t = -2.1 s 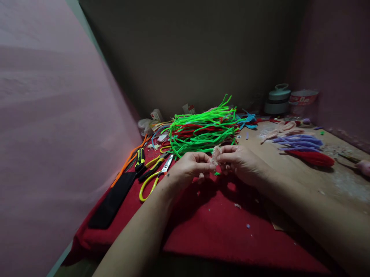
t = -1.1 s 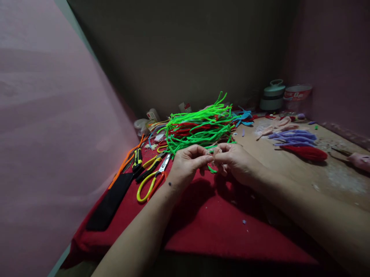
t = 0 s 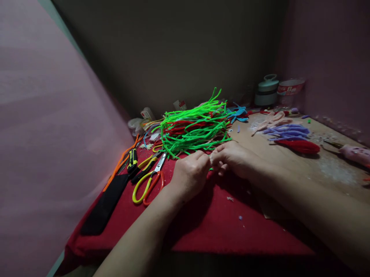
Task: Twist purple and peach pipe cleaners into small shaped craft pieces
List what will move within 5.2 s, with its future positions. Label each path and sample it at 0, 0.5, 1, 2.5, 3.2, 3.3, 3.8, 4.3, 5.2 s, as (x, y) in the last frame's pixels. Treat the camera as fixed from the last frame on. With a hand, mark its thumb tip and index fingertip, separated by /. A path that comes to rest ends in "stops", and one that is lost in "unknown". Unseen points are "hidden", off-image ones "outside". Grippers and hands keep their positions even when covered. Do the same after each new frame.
folded peach pipe cleaner: (210, 159) (205, 159) (206, 153) (207, 156) (208, 155) (208, 155) (206, 152) stops
left hand: (209, 164)/(208, 170) (210, 164)/(204, 165) (212, 159)/(206, 156) (207, 155)/(211, 159) (212, 152)/(208, 158) (211, 151)/(209, 158) (206, 151)/(203, 154) (202, 148)/(199, 151) (206, 154)/(204, 157)
right hand: (212, 164)/(215, 162) (207, 161)/(206, 160) (207, 151)/(208, 151) (208, 154)/(208, 153) (207, 156)/(205, 150) (208, 155)/(205, 151) (207, 151)/(206, 149) (206, 152)/(208, 152) (204, 146)/(211, 147)

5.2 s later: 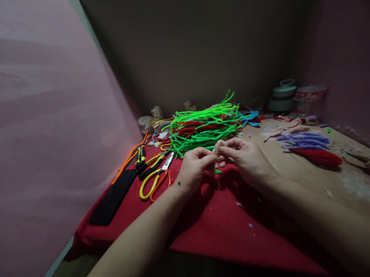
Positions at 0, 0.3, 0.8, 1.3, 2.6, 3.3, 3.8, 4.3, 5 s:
right hand: (217, 148)/(223, 150) (216, 149)/(224, 150) (218, 151)/(225, 152) (218, 148)/(228, 151) (220, 152)/(227, 149) (217, 156)/(220, 155) (218, 156)/(220, 154) (218, 157)/(220, 156) (219, 151)/(221, 152)

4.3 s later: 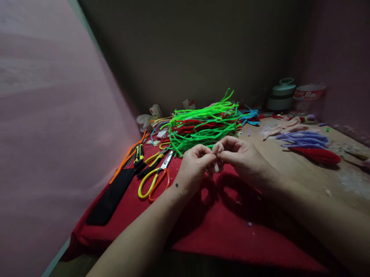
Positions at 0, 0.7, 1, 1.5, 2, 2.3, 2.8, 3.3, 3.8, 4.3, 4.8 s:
left hand: (217, 158)/(213, 158) (218, 151)/(216, 152) (217, 150)/(217, 156) (219, 150)/(218, 154) (221, 154)/(218, 156) (220, 151)/(217, 157) (222, 154)/(218, 157) (222, 155)/(217, 160) (218, 148)/(214, 153) (214, 150)/(213, 150) (214, 151)/(212, 147)
right hand: (217, 156)/(220, 154) (218, 150)/(220, 151) (218, 151)/(218, 149) (218, 146)/(216, 148) (223, 142)/(219, 148) (220, 142)/(217, 147) (220, 148)/(221, 149) (220, 145)/(219, 150) (214, 152)/(212, 152) (212, 157)/(218, 163) (211, 158)/(215, 162)

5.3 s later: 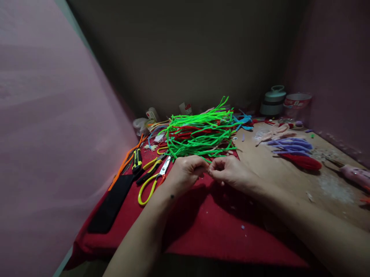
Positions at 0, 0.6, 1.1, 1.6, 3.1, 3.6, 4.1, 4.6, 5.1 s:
folded peach pipe cleaner: (208, 169) (207, 171) (206, 175) (207, 173) (203, 168) (207, 164) (210, 162) (212, 157) (214, 166)
left hand: (205, 169)/(209, 171) (202, 173)/(205, 179) (201, 176)/(204, 182) (207, 174)/(208, 179) (210, 159)/(205, 167) (204, 156)/(208, 159) (210, 159)/(211, 163) (215, 162)/(215, 165) (216, 164)/(214, 171)
right hand: (210, 175)/(212, 176) (210, 176)/(212, 181) (208, 179)/(210, 181) (207, 178)/(211, 180) (206, 168)/(208, 172) (207, 164)/(208, 169) (208, 165)/(211, 172) (212, 157)/(211, 162) (216, 155)/(215, 156)

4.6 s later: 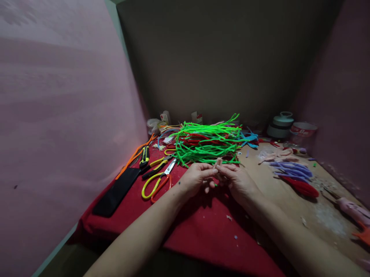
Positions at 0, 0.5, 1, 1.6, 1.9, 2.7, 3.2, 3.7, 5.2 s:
folded peach pipe cleaner: (217, 166) (218, 174) (217, 172) (217, 169) (218, 171) (219, 173) (219, 170) (215, 168) (212, 170)
left hand: (219, 170)/(218, 174) (221, 173)/(217, 179) (221, 170)/(216, 181) (220, 169)/(216, 179) (223, 175)/(218, 176) (222, 179)/(217, 187) (219, 178)/(215, 183) (217, 169)/(216, 173) (216, 177)/(213, 178)
right hand: (217, 166)/(216, 171) (221, 165)/(220, 166) (219, 165)/(218, 167) (227, 158)/(221, 162) (221, 164)/(220, 168) (222, 163)/(220, 166) (227, 157)/(221, 162) (221, 164)/(221, 163) (217, 166)/(212, 173)

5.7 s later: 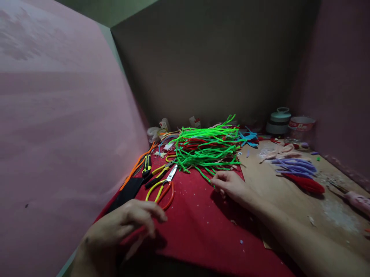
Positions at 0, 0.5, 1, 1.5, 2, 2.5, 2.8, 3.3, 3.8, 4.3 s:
long peach pipe cleaner: hidden hidden hidden (217, 163) (205, 179) (215, 157) (223, 158) (216, 154) (207, 153) (205, 158)
left hand: (151, 224)/(157, 244) (207, 174)/(211, 173) (207, 160)/(207, 162) (207, 159)/(207, 163) (207, 162)/(209, 159) (202, 158)/(204, 152) (215, 159)/(222, 154) (199, 147)/(204, 150) (195, 146)/(200, 148) (217, 160)/(216, 155)
right hand: (210, 180)/(217, 187) (209, 191)/(210, 197) (212, 180)/(209, 181) (219, 167)/(216, 165) (212, 175)/(209, 182) (242, 149)/(242, 149) (235, 152)/(232, 152) (235, 153)/(231, 149) (236, 152)/(230, 154) (237, 153)/(233, 153)

